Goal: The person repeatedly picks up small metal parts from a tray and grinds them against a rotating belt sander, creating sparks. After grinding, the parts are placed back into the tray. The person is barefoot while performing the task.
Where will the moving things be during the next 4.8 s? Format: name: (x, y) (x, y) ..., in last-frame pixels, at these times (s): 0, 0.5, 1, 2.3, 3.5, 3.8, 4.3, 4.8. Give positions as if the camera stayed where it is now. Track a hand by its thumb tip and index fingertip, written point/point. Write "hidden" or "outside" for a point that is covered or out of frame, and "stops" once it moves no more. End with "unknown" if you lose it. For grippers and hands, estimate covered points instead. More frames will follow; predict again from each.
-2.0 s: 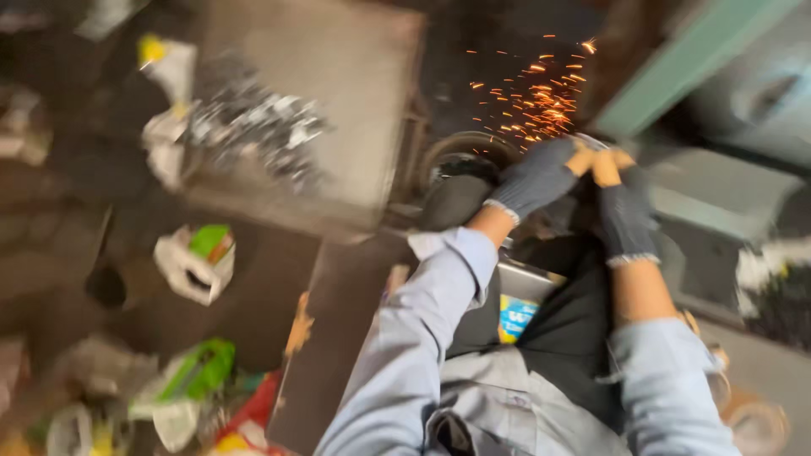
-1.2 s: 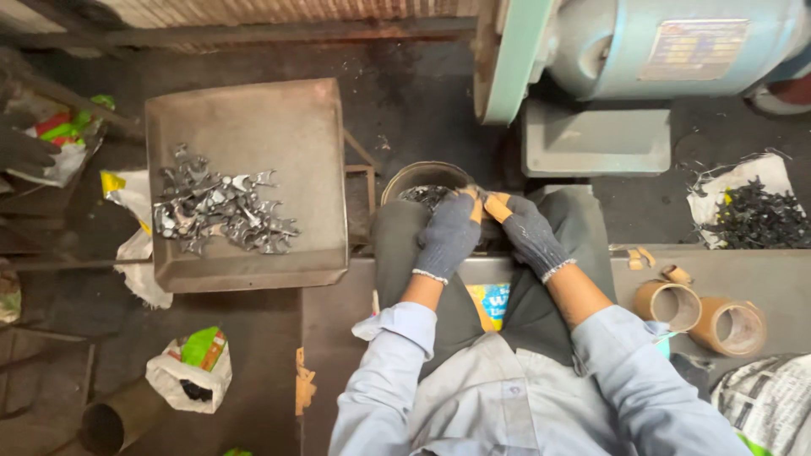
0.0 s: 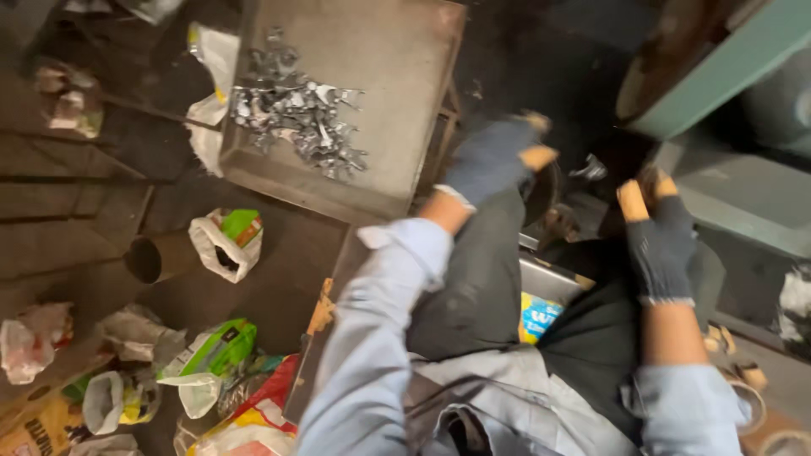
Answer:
small forked metal part: hidden (417, 79) (593, 213) (581, 176) hidden hidden hidden hidden
small forked metal part: hidden hidden hidden hidden (615, 185) (618, 131) (657, 143) hidden
left hand: (536, 153)/(530, 135) (428, 103)/(426, 85) (592, 239)/(593, 208) (532, 155)/(526, 139) (605, 193)/(596, 190) (610, 142)/(606, 139) (646, 156)/(644, 148) (372, 119)/(369, 112)
right hand: (625, 187)/(642, 167) (539, 239)/(549, 213) (620, 209)/(596, 206) (632, 183)/(636, 172) (639, 195)/(613, 196) (638, 133)/(617, 147) (665, 154)/(651, 155) (571, 230)/(581, 204)

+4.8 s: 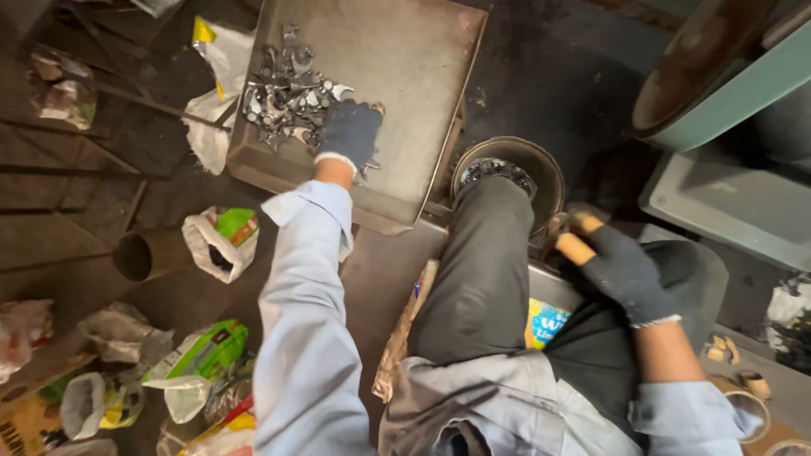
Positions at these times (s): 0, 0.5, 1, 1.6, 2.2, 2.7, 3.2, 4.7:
small forked metal part: hidden (537, 155) (616, 214) (615, 154) hidden hidden hidden hidden
small forked metal part: hidden hidden (388, 140) (388, 140) (388, 140) (522, 127) (606, 217) hidden
left hand: (374, 122)/(372, 115) (522, 162)/(520, 155) (609, 224)/(598, 217) (607, 166)/(599, 163) (478, 130)/(469, 119) (522, 165)/(517, 133) (605, 238)/(589, 224) (376, 146)/(370, 130)
right hand: (566, 241)/(576, 216) (566, 223)/(582, 190) (637, 221)/(603, 215) (636, 160)/(614, 165) (613, 205)/(628, 181) (567, 217)/(576, 184) (615, 212)/(587, 223) (574, 237)/(587, 212)

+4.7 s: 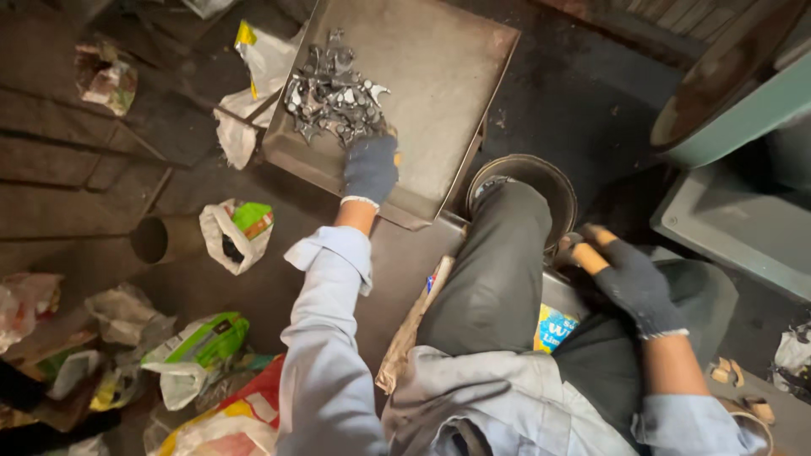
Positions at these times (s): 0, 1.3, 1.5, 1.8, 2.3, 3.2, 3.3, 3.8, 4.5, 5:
small forked metal part: hidden (632, 171) (644, 178) (634, 189) hidden hidden hidden hidden hidden hidden
small forked metal part: hidden (388, 167) (388, 167) (388, 167) (446, 133) (657, 253) (661, 231) (649, 169) hidden hidden
left hand: (398, 150)/(394, 135) (618, 179)/(615, 177) (635, 189)/(624, 194) (609, 181)/(599, 168) (446, 155)/(443, 144) (631, 260)/(641, 244) (633, 239)/(638, 229) (633, 182)/(630, 179) (413, 153)/(412, 156) (578, 200)/(577, 180)
right hand: (581, 249)/(595, 227) (642, 178)/(622, 189) (661, 186)/(640, 193) (663, 205)/(675, 191) (552, 248)/(562, 222) (642, 270)/(646, 234) (649, 247)/(644, 224) (651, 180)/(632, 186) (590, 242)/(601, 220) (592, 223)/(602, 201)

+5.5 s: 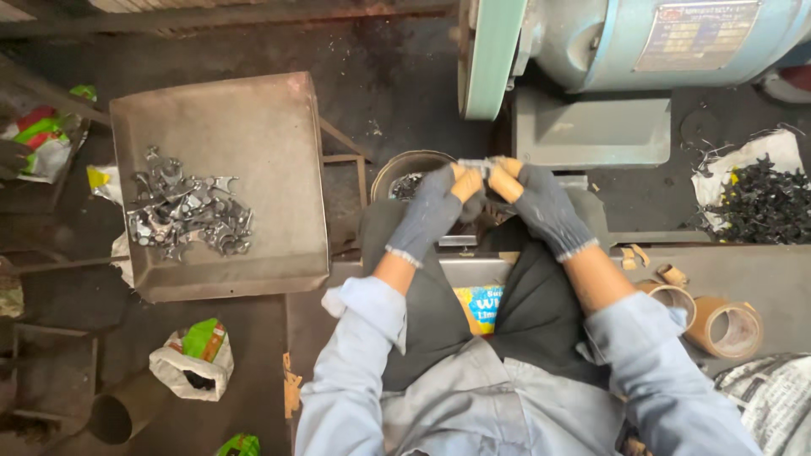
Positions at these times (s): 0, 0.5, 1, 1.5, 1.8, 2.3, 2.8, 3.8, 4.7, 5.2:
small forked metal part: (478, 165) (478, 140) (473, 157) hidden hidden hidden hidden hidden hidden hidden
small forked metal part: hidden hidden hidden hidden (329, 199) (467, 214) (469, 137) hidden hidden hidden
small forked metal part: hidden hidden hidden hidden hidden hidden hidden hidden (304, 212) (403, 191)
left hand: (478, 176)/(481, 183) (474, 147)/(473, 146) (422, 167)/(414, 154) (292, 218)/(285, 205) (367, 197)/(355, 175) (473, 246)/(469, 221) (467, 155)/(471, 159) (306, 211)/(302, 202) (303, 225)/(290, 211) (402, 209)/(392, 184)
right hand: (491, 175)/(483, 170) (487, 140)/(480, 156) (495, 158)/(503, 142) (441, 262)/(449, 236) (430, 256)/(438, 213) (480, 210)/(463, 212) (479, 141)/(464, 152) (473, 197)/(477, 174) (437, 257)/(439, 228) (434, 219)/(426, 205)

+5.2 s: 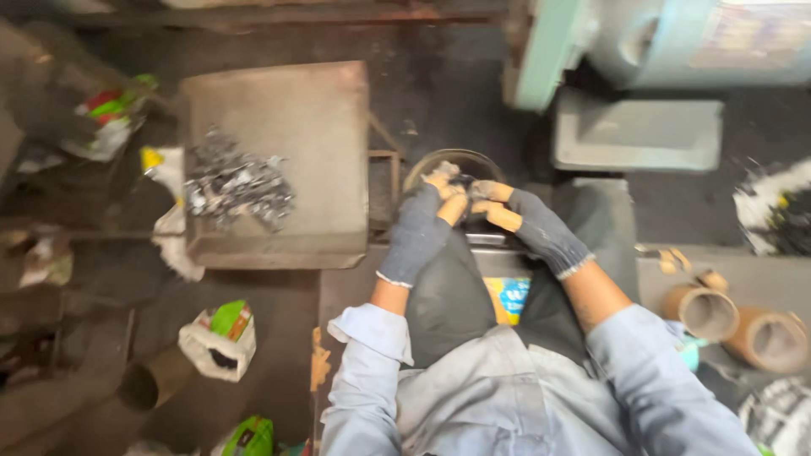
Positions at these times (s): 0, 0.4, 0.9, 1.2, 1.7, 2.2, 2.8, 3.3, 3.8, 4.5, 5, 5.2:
small forked metal part: (454, 181) (519, 178) (508, 132) (530, 132) hidden hidden hidden hidden hidden hidden hidden hidden
small forked metal part: hidden hidden hidden hidden hidden (372, 171) (524, 142) (523, 132) hidden hidden hidden hidden
left hand: (452, 198)/(443, 174) (517, 190)/(524, 188) (508, 142)/(509, 139) (532, 144)/(529, 145) (382, 182)/(373, 169) (366, 182)/(364, 176) (521, 155)/(527, 158) (523, 139)/(518, 142) (492, 168)/(476, 149) (519, 218)/(512, 198) (544, 209)/(541, 190) (518, 218)/(519, 198)
right hand: (483, 210)/(474, 197) (530, 181)/(518, 168) (519, 131)/(513, 150) (542, 133)/(529, 144) (527, 183)/(533, 169) (480, 224)/(482, 194) (537, 154)/(524, 159) (536, 132)/(526, 146) (493, 267)/(496, 259) (439, 264)/(434, 261) (449, 268)/(440, 261) (449, 271)/(438, 263)

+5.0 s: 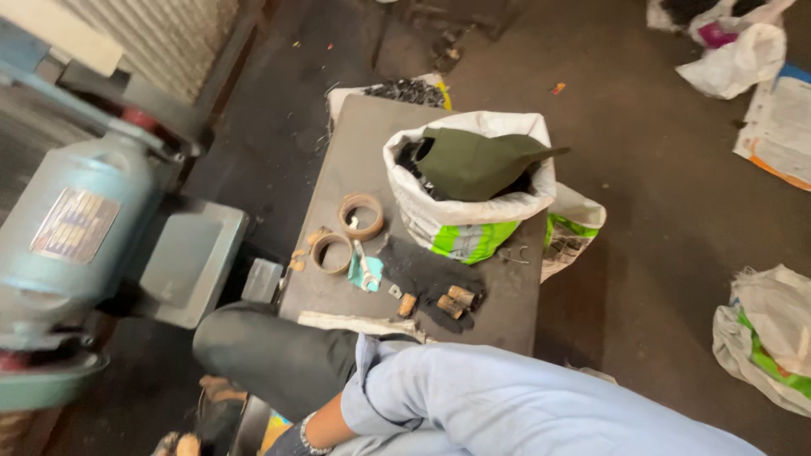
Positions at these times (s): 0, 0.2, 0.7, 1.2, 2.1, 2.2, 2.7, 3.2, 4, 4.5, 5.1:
small forked metal part: hidden hidden hidden hidden (169, 401) (139, 385) (165, 362) (171, 401) hidden hidden hidden
small forked metal part: hidden hidden hidden hidden outside outside outside outside outside (167, 408) (103, 395)
left hand: (188, 386)/(178, 379) (161, 434)/(151, 423) outside outside (157, 412)/(175, 404) (131, 400)/(150, 389) (166, 369)/(177, 370) outside outside (195, 414)/(165, 419) (132, 387)/(148, 378)
right hand: outside outside outside (209, 447)/(212, 439) (164, 402)/(166, 409) (136, 384)/(155, 387) (140, 367)/(161, 372) (163, 367)/(172, 352) (227, 453)/(208, 436) (192, 363)/(184, 367) (124, 378)/(137, 387)

